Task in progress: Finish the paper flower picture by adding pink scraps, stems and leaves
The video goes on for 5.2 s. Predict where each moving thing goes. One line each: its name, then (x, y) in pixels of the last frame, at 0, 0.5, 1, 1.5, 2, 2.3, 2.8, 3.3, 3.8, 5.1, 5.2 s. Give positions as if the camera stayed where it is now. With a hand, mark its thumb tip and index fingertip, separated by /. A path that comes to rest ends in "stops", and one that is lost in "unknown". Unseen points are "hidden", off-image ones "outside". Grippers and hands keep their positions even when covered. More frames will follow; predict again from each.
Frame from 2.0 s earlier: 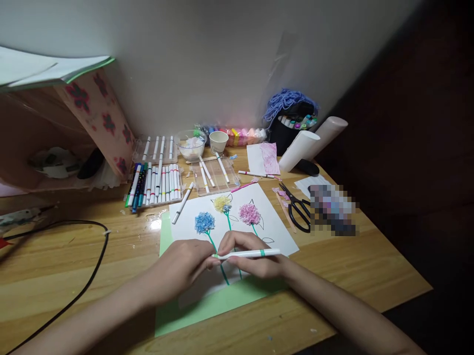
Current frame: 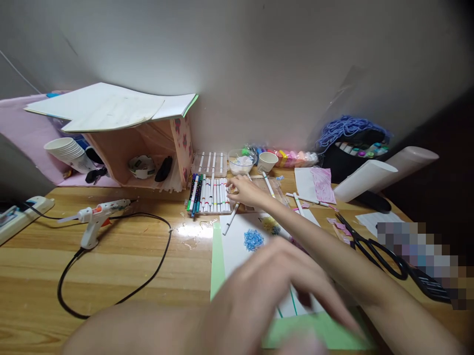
white marker with orange band: hidden hidden hidden hidden hidden hidden (228, 212) (262, 217) (345, 269) (295, 288) (296, 288)
left hand: (295, 302)/(291, 296) (213, 213)/(210, 204) (218, 217)/(221, 208) (219, 219)/(223, 212) (220, 221)/(225, 217) (219, 220)/(223, 219) (225, 213)/(230, 215) (269, 233)/(263, 238) (280, 294)/(265, 314) (243, 250)/(244, 257) (243, 251)/(244, 257)
right hand: (230, 195)/(227, 187) (214, 199)/(212, 196) (225, 206)/(221, 194) (227, 205)/(226, 202) (227, 211)/(225, 202) (226, 210)/(224, 200) (229, 206)/(227, 210) (270, 242)/(273, 232) (317, 261)/(309, 253) (268, 276)/(270, 277) (269, 276)/(271, 278)

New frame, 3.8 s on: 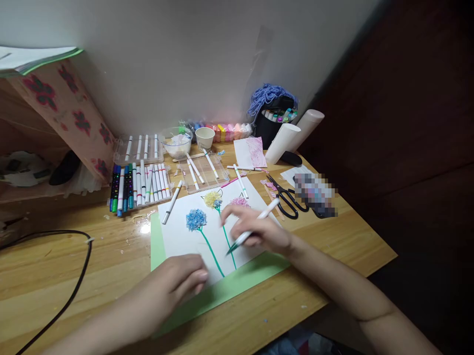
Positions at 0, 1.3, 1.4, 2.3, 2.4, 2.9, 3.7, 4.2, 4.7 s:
white marker with orange band: (254, 226) (230, 254) (231, 253) (231, 252) (231, 253) (230, 252) (236, 253) (242, 250) (241, 249)
left hand: (206, 269)/(195, 294) (179, 239)/(185, 243) stops
right hand: (233, 227)/(229, 221) (209, 252)/(210, 253) (210, 252)/(211, 253) (208, 251)/(208, 251) (209, 253)/(209, 253) (209, 252)/(209, 252) (216, 257)/(216, 257) (222, 255)/(223, 254) (219, 251)/(221, 250)

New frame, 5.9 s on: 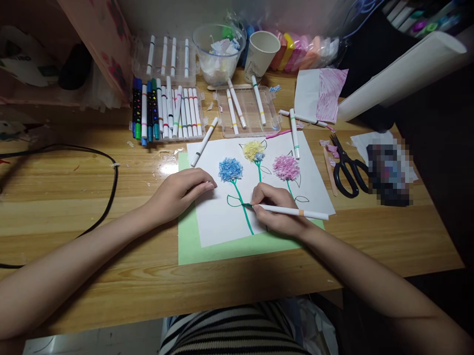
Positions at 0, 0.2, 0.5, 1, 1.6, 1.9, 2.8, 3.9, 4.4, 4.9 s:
white marker with orange band: (287, 211) (289, 209) (289, 209) (286, 204) (284, 200) (274, 205) (251, 204) (247, 210) (256, 213) (257, 212)
right hand: (255, 208)/(261, 210) (255, 208)/(262, 210) (256, 208)/(262, 210) (256, 204)/(259, 202) (254, 198)/(256, 199) (252, 202)/(245, 197) (233, 194)/(234, 192) (234, 195)/(235, 197) (235, 203)/(240, 204) (238, 202)/(242, 203)

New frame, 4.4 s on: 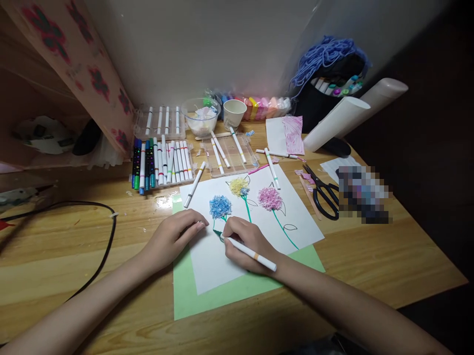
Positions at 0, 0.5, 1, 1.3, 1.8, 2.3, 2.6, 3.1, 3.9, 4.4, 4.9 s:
white marker with orange band: (247, 250) (248, 249) (251, 241) (250, 241) (244, 241) (243, 241) (244, 244) (247, 241) (251, 238) (252, 232) (273, 222)
right hand: (228, 241)/(231, 242) (230, 240)/(233, 241) (232, 230)/(237, 232) (232, 229)/(235, 230) (226, 231)/(228, 233) (225, 232)/(226, 233) (226, 234)/(226, 234) (227, 235)/(229, 237) (230, 232)/(234, 233) (230, 226)/(228, 229) (243, 213)/(242, 224)

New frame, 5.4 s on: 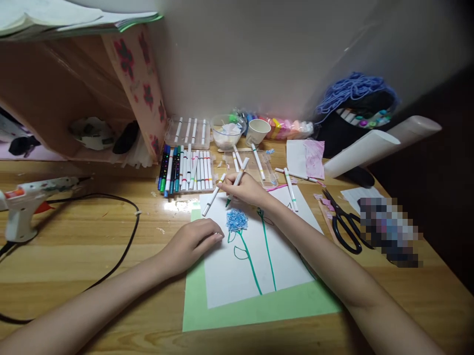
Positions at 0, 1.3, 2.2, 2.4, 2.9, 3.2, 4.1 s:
white marker with orange band: (238, 180) (236, 179) (244, 173) (271, 171) (356, 245) (354, 254) (365, 231)
white marker cap: hidden hidden hidden hidden (234, 244) (292, 244) (303, 265)
left hand: (222, 235)/(223, 243) (221, 235)/(223, 242) (221, 236)/(223, 242) (221, 239)/(220, 245) (229, 240)/(221, 250) (278, 240)/(264, 250) (296, 273)/(284, 276)
right hand: (218, 184)/(235, 191) (222, 187)/(233, 192) (226, 173)/(235, 185) (252, 169)/(249, 173) (354, 230)/(327, 235) (358, 236)/(336, 250) (342, 210)/(339, 209)

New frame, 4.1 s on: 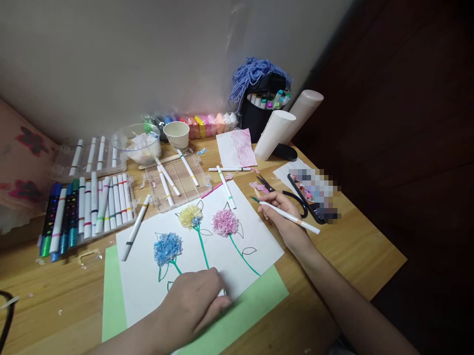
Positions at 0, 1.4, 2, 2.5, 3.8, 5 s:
white marker with orange band: (287, 215) (269, 284) (256, 201) (255, 198) stops
white marker with olive-yellow band: (136, 228) (136, 228) (132, 230) (269, 259) (279, 244) (275, 231)
white marker cap: (221, 293) (218, 321) (263, 229) (270, 232) hidden hidden
left hand: (224, 299)/(219, 303) (225, 312)/(216, 334) (115, 258)/(111, 266) (234, 289)/(240, 291) (226, 290)/(229, 296) (231, 285)/(227, 291)
right hand: (261, 203)/(262, 202) (234, 323)/(228, 331) (258, 199)/(250, 198) (225, 272)/(221, 278) (252, 238)/(256, 235) (243, 225)/(254, 224)

